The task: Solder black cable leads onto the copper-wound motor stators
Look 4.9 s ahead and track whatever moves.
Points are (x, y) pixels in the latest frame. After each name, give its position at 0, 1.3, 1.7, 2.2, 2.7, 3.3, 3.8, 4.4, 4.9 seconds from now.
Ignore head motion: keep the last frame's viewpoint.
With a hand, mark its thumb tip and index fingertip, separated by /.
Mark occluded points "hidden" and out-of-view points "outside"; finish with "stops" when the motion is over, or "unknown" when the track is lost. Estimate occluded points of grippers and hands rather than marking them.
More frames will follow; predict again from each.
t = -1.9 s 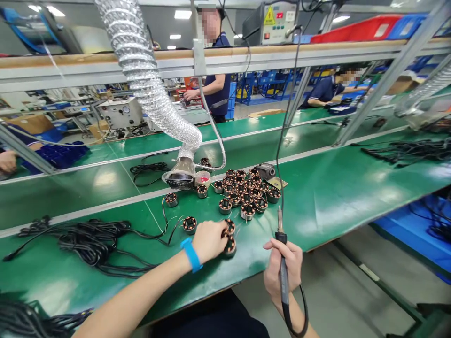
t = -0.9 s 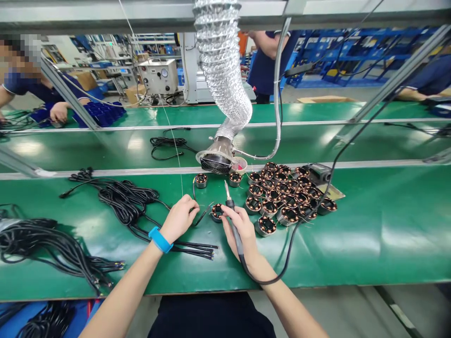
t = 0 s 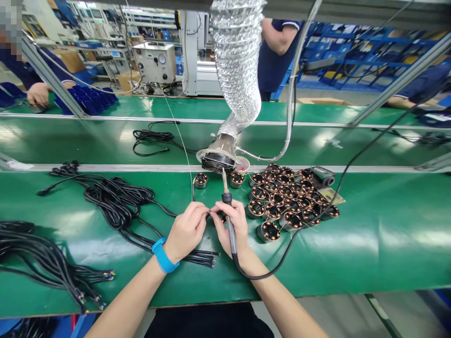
soldering iron: (230, 218) (225, 224) (228, 227) (229, 230) (235, 225) (236, 225) (230, 226) (248, 253) (247, 251)
left hand: (204, 215)/(211, 213) (213, 213)/(209, 220) (213, 214)/(207, 223) (211, 214)/(208, 220) (211, 214)/(207, 220) (214, 214)/(209, 221) (213, 213)/(208, 219) stops
right hand: (217, 213)/(216, 204) (217, 217)/(211, 210) (216, 219)/(215, 209) (216, 226)/(216, 213) (222, 217)/(224, 208) (221, 222)/(228, 206) (212, 223)/(222, 205) (236, 239)/(225, 239) (235, 237)/(223, 237)

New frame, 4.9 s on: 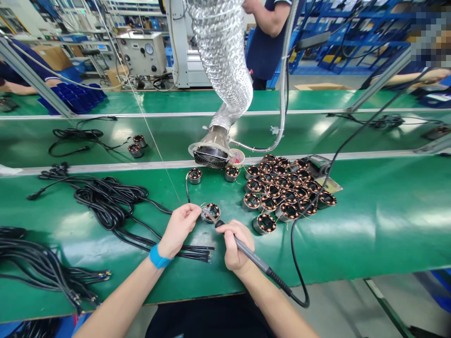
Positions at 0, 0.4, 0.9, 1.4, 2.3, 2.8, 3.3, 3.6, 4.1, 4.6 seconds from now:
soldering iron: (241, 245) (246, 242) (245, 242) (244, 242) (233, 232) (221, 223) stops
right hand: (228, 231)/(217, 232) (234, 230)/(222, 228) (232, 228)/(222, 225) (231, 227)/(222, 225) (224, 221)/(218, 212) (210, 219)/(213, 200) (211, 221)/(213, 201) stops

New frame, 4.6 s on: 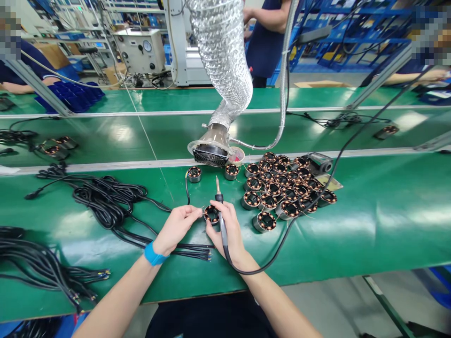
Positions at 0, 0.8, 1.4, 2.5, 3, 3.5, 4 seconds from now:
right hand: (211, 221)/(210, 202) (211, 220)/(210, 202) (210, 220)/(210, 203) (210, 220)/(210, 203) (210, 220)/(210, 203) (211, 218)/(207, 204) (209, 218)/(203, 208)

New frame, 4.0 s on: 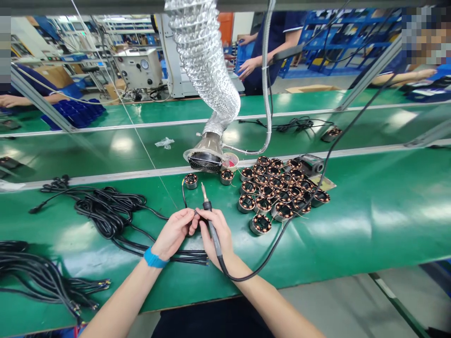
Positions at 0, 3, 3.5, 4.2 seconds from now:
soldering iron: (212, 228) hidden hidden (269, 241)
copper-wound motor stator: (203, 220) (130, 136) stops
black coiled power cable: (111, 208) (110, 192) (98, 132) (82, 153)
left hand: (197, 211)/(198, 220) (113, 200)/(124, 191) (118, 130)/(119, 127) (84, 208)/(90, 204)

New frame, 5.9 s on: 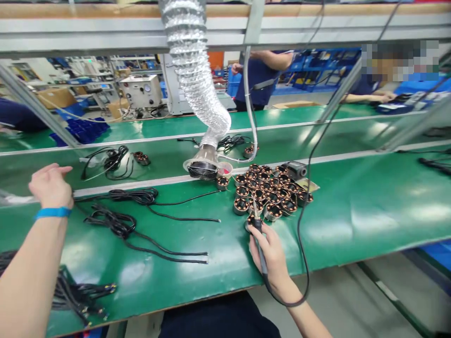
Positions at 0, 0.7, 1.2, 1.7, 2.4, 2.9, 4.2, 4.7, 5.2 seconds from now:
soldering iron: (259, 242) (264, 239) (229, 231) (213, 216) (216, 215) (217, 214) (222, 207) (218, 205) (213, 208)
copper-wound motor stator: (252, 223) (253, 224) (222, 228) (206, 213) (206, 214) (207, 214) (211, 208) (208, 207) (205, 207)
left hand: (79, 163)/(104, 165) (204, 221)/(198, 224) (193, 207)/(197, 213) (194, 203)/(196, 213) (196, 204)/(196, 213) (198, 205)/(196, 213) (207, 240)/(203, 241) (198, 209)/(202, 215) (197, 207)/(199, 211)
right hand: (254, 238)/(248, 226) (253, 234)/(255, 219) (224, 235)/(217, 219) (206, 221)/(200, 207) (207, 220)/(201, 206) (205, 220)/(203, 206) (210, 212)/(210, 201) (205, 210)/(206, 198) (200, 207)/(201, 198)

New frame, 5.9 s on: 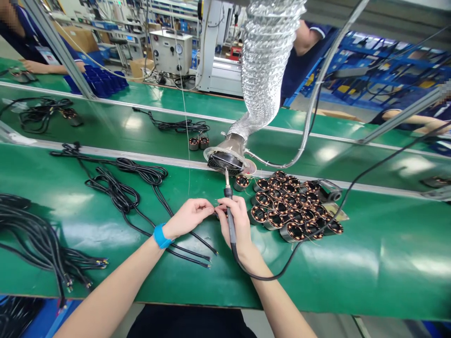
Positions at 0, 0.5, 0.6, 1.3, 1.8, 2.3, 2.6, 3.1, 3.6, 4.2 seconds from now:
soldering iron: (230, 214) (254, 217) (255, 219) (258, 220) (254, 222) (256, 221) (255, 221) (236, 213) (228, 210) hidden
left hand: (217, 208)/(216, 216) (212, 199)/(213, 204) (212, 198)/(212, 203) (212, 198)/(212, 203) (213, 197)/(212, 203) (213, 198)/(212, 203) (213, 197)/(212, 203) (213, 200)/(214, 206) (216, 202)/(215, 209) (213, 202)/(210, 208)
right hand: (222, 209)/(217, 201) (240, 206)/(234, 199) (242, 208)/(233, 205) (245, 208)/(234, 206) (239, 209)/(229, 208) (243, 210)/(233, 207) (242, 209)/(232, 207) (228, 204)/(224, 195) (222, 205)/(216, 194) unknown

